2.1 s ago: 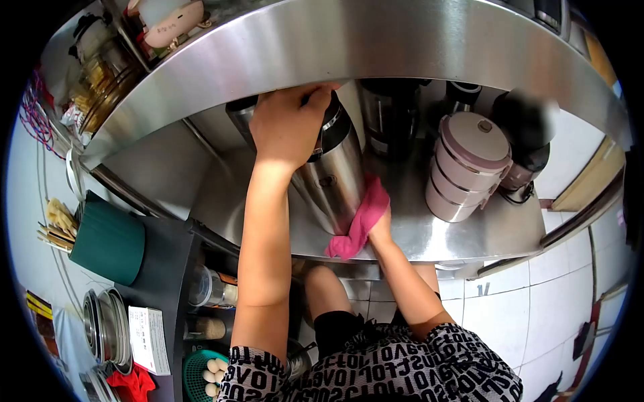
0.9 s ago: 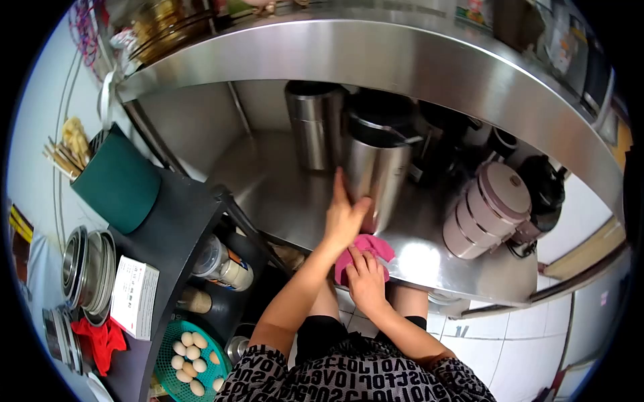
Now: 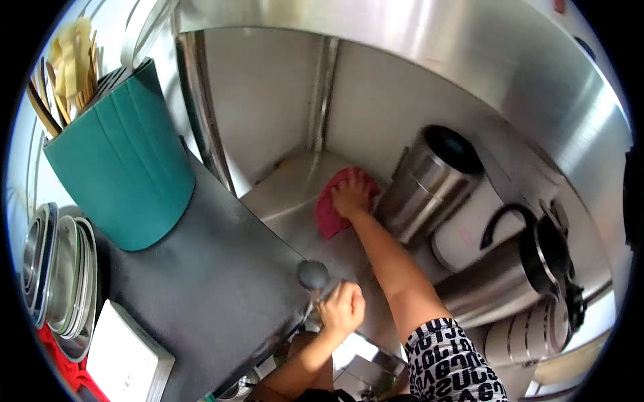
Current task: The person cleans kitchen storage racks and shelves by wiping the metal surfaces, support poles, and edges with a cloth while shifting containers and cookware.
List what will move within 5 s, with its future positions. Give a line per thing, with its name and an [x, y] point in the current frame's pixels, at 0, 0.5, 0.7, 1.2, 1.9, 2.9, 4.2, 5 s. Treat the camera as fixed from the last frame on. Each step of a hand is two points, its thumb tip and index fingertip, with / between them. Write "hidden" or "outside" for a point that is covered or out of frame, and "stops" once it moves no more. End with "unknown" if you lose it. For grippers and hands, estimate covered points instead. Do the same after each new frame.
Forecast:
pink cleaning cloth: [337, 201] [266, 197] [281, 214] [326, 228] [470, 377] [319, 96] [219, 61] [222, 107]
left hand: [357, 291]/[356, 292] [362, 298]/[356, 297] [365, 298]/[360, 300] [356, 297]/[357, 299] [353, 294]/[354, 296] [350, 323]/[350, 312] [366, 319]/[368, 311] [355, 315]/[356, 308]
right hand: [332, 190]/[341, 180] [254, 212]/[253, 195] [270, 244]/[262, 231] [308, 245]/[317, 227] [461, 391]/[466, 389] [325, 70]/[346, 66] [197, 71]/[211, 64] [202, 116]/[202, 108]

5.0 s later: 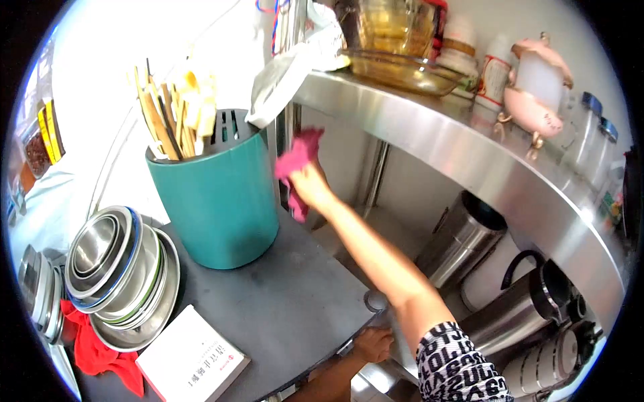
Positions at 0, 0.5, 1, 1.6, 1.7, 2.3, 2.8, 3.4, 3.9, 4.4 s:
pink cleaning cloth: [299, 161] hidden [552, 256] [350, 116] [469, 185] hidden hidden hidden hidden [477, 383]
left hand: [388, 343]/[390, 337] [396, 336]/[396, 336] [435, 367]/[444, 352] [394, 349]/[396, 325] [466, 375]/[471, 336] unknown
right hand: [282, 166]/[281, 158] [545, 380]/[577, 363] [503, 275]/[559, 219] [327, 146]/[326, 107] [443, 213]/[454, 156] unknown

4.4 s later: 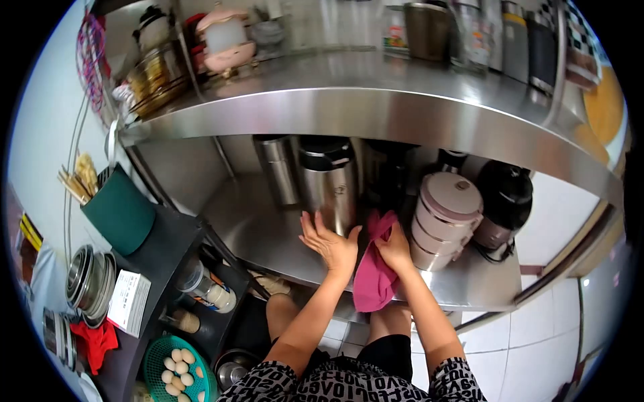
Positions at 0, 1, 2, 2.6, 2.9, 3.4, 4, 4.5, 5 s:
pink cleaning cloth: [375, 266] [316, 272] [303, 260] [321, 266] [413, 285] [441, 289] [313, 269] [260, 240] [239, 217]
steel thermos jug with black handle: [328, 186] [235, 183] [253, 177] [242, 149] stops
pink stacked lunch box: [443, 221] [443, 221] [443, 221] [443, 221] [443, 221] [424, 215] [265, 206] [215, 190] [208, 187]
left hand: [356, 227]/[315, 212] [275, 210]/[231, 220] [236, 168]/[235, 171] [272, 193]/[268, 189] [357, 225]/[361, 216] [401, 238]/[387, 214] [255, 236]/[238, 232] [242, 229]/[227, 223] [245, 230]/[241, 224]
right hand: [378, 238]/[388, 222] [283, 253]/[283, 239] [284, 253]/[286, 239] [306, 261]/[307, 250] [411, 290]/[418, 281] [439, 264]/[441, 251] [293, 255]/[308, 232] [231, 223]/[244, 207] [231, 211]/[236, 201]

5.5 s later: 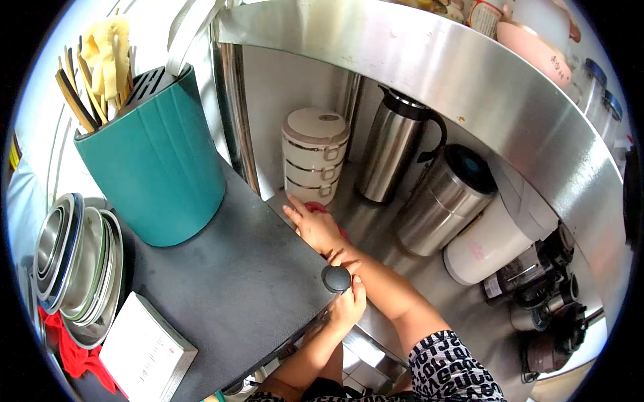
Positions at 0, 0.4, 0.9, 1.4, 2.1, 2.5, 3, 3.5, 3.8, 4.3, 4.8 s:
pink cleaning cloth: [318, 211] [309, 225] [408, 305] [481, 362] [408, 335] outside hidden outside outside hidden outside
pink stacked lunch box: [314, 157] [330, 146] [331, 152] stops
left hand: [357, 278]/[357, 263] [356, 278]/[357, 265] [413, 310]/[410, 288] [436, 388]/[455, 380] [404, 372]/[409, 357] outside/[495, 394] outside outside outside unknown
right hand: [297, 228]/[285, 209] [304, 221]/[304, 195] [402, 308]/[416, 281] [462, 372]/[483, 358] [387, 351]/[401, 330] outside/[502, 397] unknown

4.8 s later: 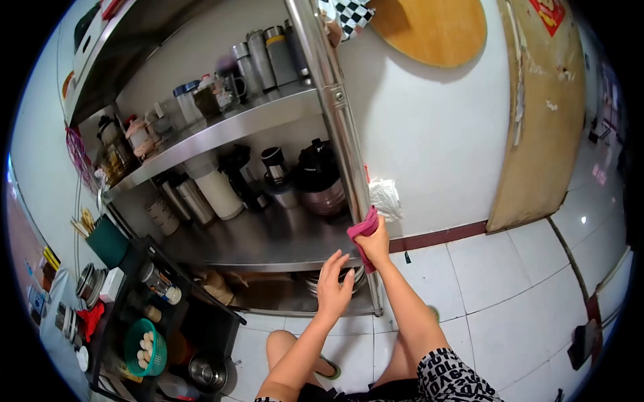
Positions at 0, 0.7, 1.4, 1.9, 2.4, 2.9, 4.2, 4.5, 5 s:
pink cleaning cloth: [363, 231] [368, 234] [376, 142] outside [359, 103] [326, 61] [362, 169] [347, 124] [359, 182]
left hand: [351, 273]/[346, 256] [367, 228]/[349, 219] [369, 218]/[347, 222] [376, 224]/[351, 222] [383, 198]/[381, 185] [404, 174]/[409, 164] [385, 188]/[389, 179] [378, 192]/[379, 184] [402, 187]/[401, 181]
right hand: [350, 231]/[371, 218] [353, 238]/[368, 222] [370, 174]/[364, 154] outside [358, 102]/[357, 76] [323, 51]/[320, 53] [353, 167]/[352, 159] [338, 127]/[337, 115] [352, 179]/[349, 168]

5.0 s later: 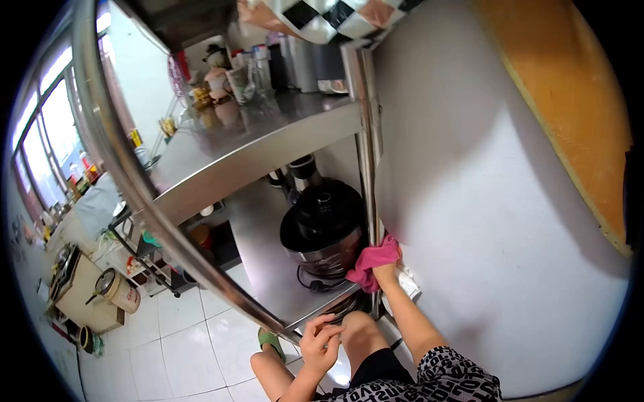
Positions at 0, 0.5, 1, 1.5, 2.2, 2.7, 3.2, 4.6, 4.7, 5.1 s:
pink cleaning cloth: [372, 261] [354, 137] [331, 134] [311, 147] [286, 156] [285, 159] [301, 153] [298, 154] [290, 153] [285, 164]
left hand: [334, 333]/[341, 329] [247, 335]/[258, 330] [210, 195]/[202, 158] [205, 205]/[181, 164] [204, 206]/[180, 169] [205, 211]/[182, 171] [200, 208]/[180, 174] [190, 207]/[178, 175] stops
right hand: [369, 252]/[381, 236] [306, 135]/[326, 109] [298, 150]/[304, 108] [304, 168]/[292, 125] [281, 172]/[262, 137] [288, 164]/[265, 132] [296, 162]/[282, 126] [285, 155]/[279, 120] [276, 155]/[269, 124] [271, 161]/[261, 125]

